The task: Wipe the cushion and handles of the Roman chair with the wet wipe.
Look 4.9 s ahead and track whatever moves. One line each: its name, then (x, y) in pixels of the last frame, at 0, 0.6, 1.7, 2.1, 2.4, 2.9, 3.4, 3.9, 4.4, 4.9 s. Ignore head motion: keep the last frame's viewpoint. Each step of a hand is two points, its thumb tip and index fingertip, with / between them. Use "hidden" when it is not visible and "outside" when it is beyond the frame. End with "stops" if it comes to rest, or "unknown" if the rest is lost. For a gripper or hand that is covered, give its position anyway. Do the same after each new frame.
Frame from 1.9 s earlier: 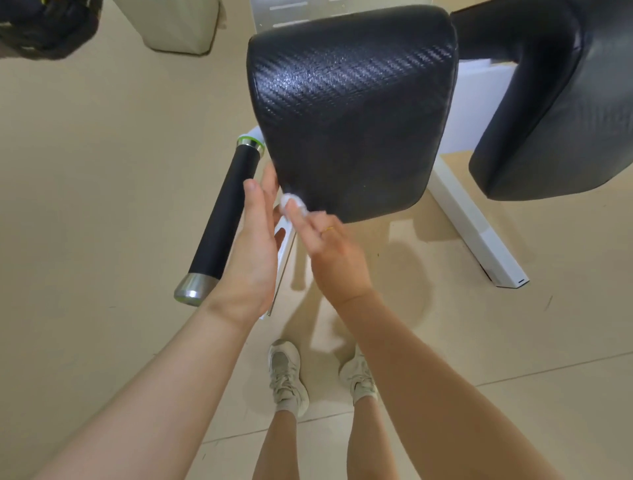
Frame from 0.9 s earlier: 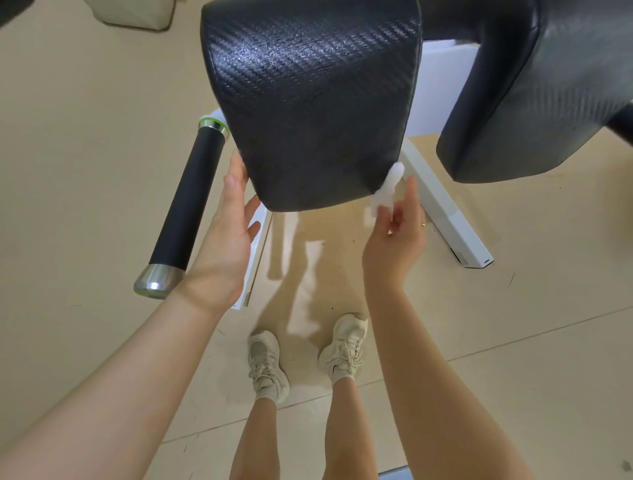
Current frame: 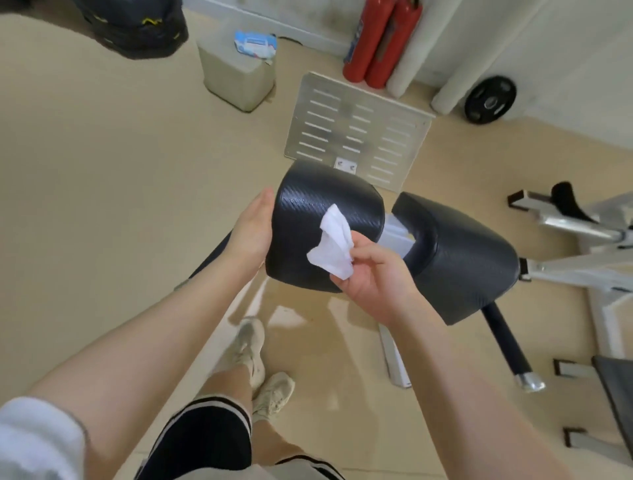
white wet wipe: (332, 243) (277, 150) (289, 171) (285, 172) (298, 162) (318, 163) (354, 176) (370, 180) (379, 189) (388, 192)
left hand: (272, 188)/(293, 190) (291, 178)/(291, 179) (290, 159)/(292, 175) (300, 162)/(292, 179) (308, 152)/(300, 158) (316, 155)/(317, 143) (321, 159)/(314, 156) (318, 159)/(303, 157) (307, 158)/(317, 163) (299, 173)/(314, 173)
right hand: (347, 255)/(330, 234) (298, 143)/(283, 144) (302, 150)/(289, 165) (285, 167)/(282, 176) (307, 158)/(308, 167) (324, 159)/(317, 167) (353, 177)/(347, 180) (371, 186)/(367, 188) (381, 194)/(375, 184) (384, 196)/(385, 202)

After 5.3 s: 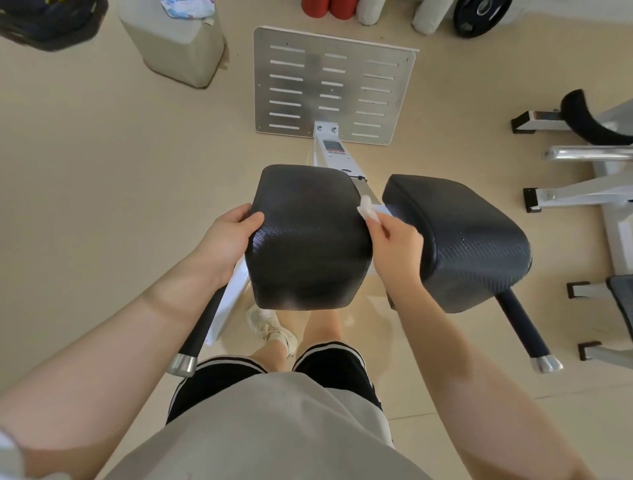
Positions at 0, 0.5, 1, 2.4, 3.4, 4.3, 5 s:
white wet wipe: (368, 208) (322, 225) (374, 279) (315, 321) (340, 278) (211, 281) (186, 313)
left hand: (263, 213)/(278, 209) (264, 210)/(277, 202) (262, 214)/(276, 208) (250, 286)/(274, 286) (213, 271)/(237, 264) (190, 294)/(200, 278) (173, 326)/(198, 316)
right hand: (368, 210)/(371, 237) (322, 254)/(317, 232) (373, 275)/(379, 303) (323, 321)/(319, 319) (350, 284)/(351, 273) (229, 294)/(220, 280) (202, 312)/(187, 312)

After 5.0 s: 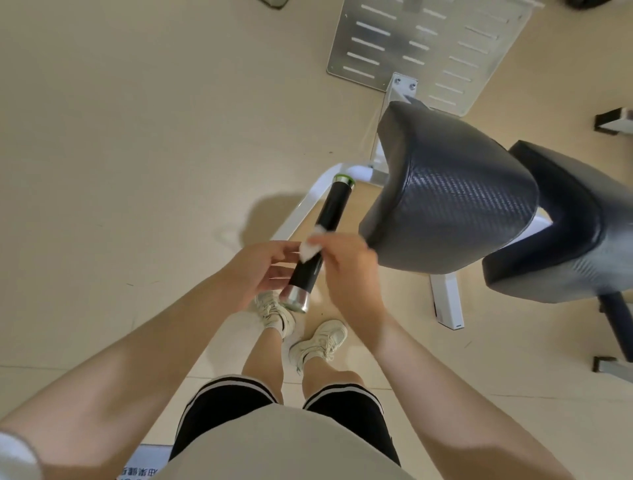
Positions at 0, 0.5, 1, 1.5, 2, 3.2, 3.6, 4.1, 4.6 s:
white wet wipe: (312, 244) (317, 262) (307, 212) (341, 229) outside outside outside (578, 118) (548, 137)
left hand: (285, 256)/(312, 251) (285, 249)/(312, 250) (264, 249)/(284, 241) (320, 202)/(338, 224) outside outside outside (546, 134)/(523, 123) (568, 169)/(542, 155)
right hand: (330, 247)/(311, 244) (328, 270)/(316, 260) (316, 198)/(314, 200) (360, 218)/(346, 210) outside outside outside (586, 119)/(574, 110) (561, 149)/(543, 152)

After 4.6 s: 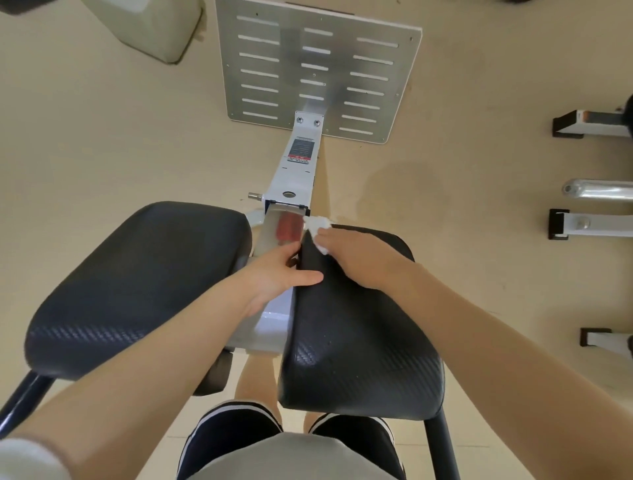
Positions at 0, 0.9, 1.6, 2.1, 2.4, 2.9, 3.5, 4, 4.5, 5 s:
white wet wipe: (318, 230) (332, 229) (319, 247) (378, 252) (307, 270) (320, 273) (402, 300) (377, 300) (289, 335) (365, 357)
left hand: (323, 275)/(321, 248) (323, 275)/(320, 246) (315, 266)/(320, 252) (311, 286)/(311, 263) (283, 266)/(304, 270) (270, 271)/(299, 276) (282, 296)/(301, 292) (274, 303)/(301, 296) (266, 307)/(303, 309) (269, 355)/(296, 327)
right hand: (331, 244)/(316, 247) (338, 245)/(329, 240) (324, 265)/(315, 256) (381, 269)/(371, 262) (311, 296)/(295, 280) (326, 296)/(311, 261) (419, 329)/(397, 299) (409, 337)/(387, 314) (303, 378)/(287, 332) (377, 422)/(358, 369)

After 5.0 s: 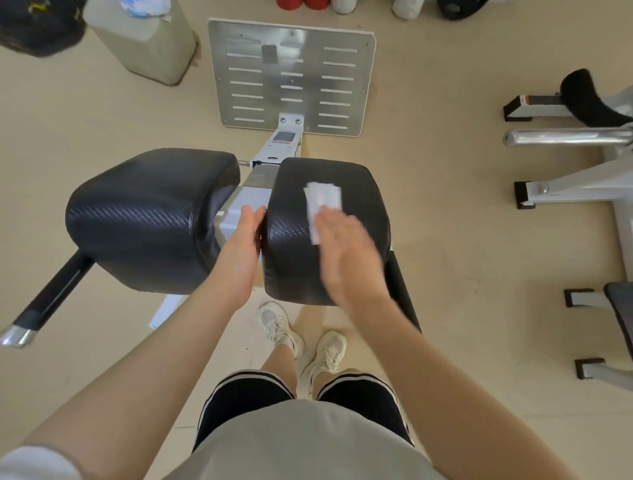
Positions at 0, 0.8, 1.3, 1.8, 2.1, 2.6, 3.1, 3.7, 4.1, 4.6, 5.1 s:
white wet wipe: (322, 203) (286, 225) (336, 229) (306, 234) (302, 224) (340, 243) (302, 248) (291, 251) (279, 270) (302, 275) (343, 276)
left hand: (250, 205)/(273, 204) (248, 228)/(271, 225) (240, 238)/(267, 225) (235, 254)/(266, 248) (241, 266)/(266, 248) (256, 267)/(268, 244) (243, 276)/(269, 258) (241, 279)/(266, 255) (257, 288)/(262, 244) (249, 284)/(274, 271) (250, 298)/(264, 262)
right hand: (334, 244)/(322, 226) (287, 268)/(277, 224) (335, 283)/(333, 246) (316, 234)/(317, 224) (289, 250)/(305, 224) (332, 265)/(350, 241) (306, 267)/(320, 240) (301, 266)/(297, 253) (277, 283)/(272, 270) (308, 287)/(302, 275) (344, 290)/(347, 274)

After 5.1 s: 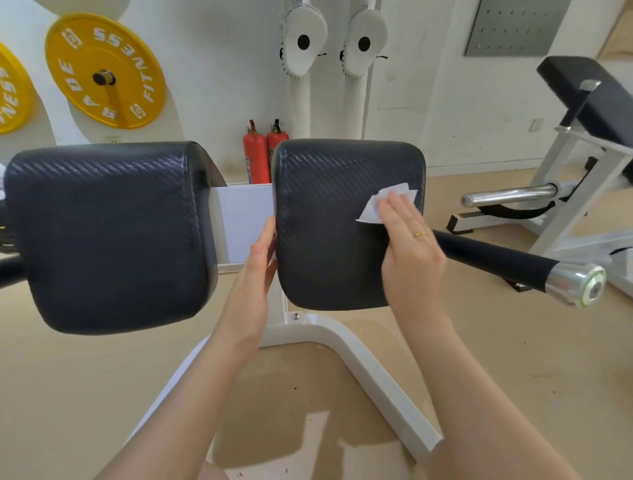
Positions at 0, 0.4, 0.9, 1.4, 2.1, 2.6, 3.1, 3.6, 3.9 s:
white wet wipe: (386, 203) (340, 243) (349, 298) (346, 308) (291, 193) (285, 192) (268, 197) (393, 189) (406, 235)
left hand: (265, 227)/(279, 203) (273, 236)/(278, 210) (274, 232)/(287, 207) (286, 265)/(277, 214) (287, 266)/(276, 212) (287, 264)/(279, 212) (256, 264)/(264, 224) (289, 278)/(284, 231) (288, 277)/(280, 229)
right hand: (394, 227)/(389, 201) (355, 252)/(343, 236) (359, 312)/(349, 295) (361, 316)/(347, 299) (293, 200)/(300, 172) (296, 209)/(290, 203) (277, 184)/(275, 196) (411, 192)/(395, 191) (416, 248)/(402, 241)

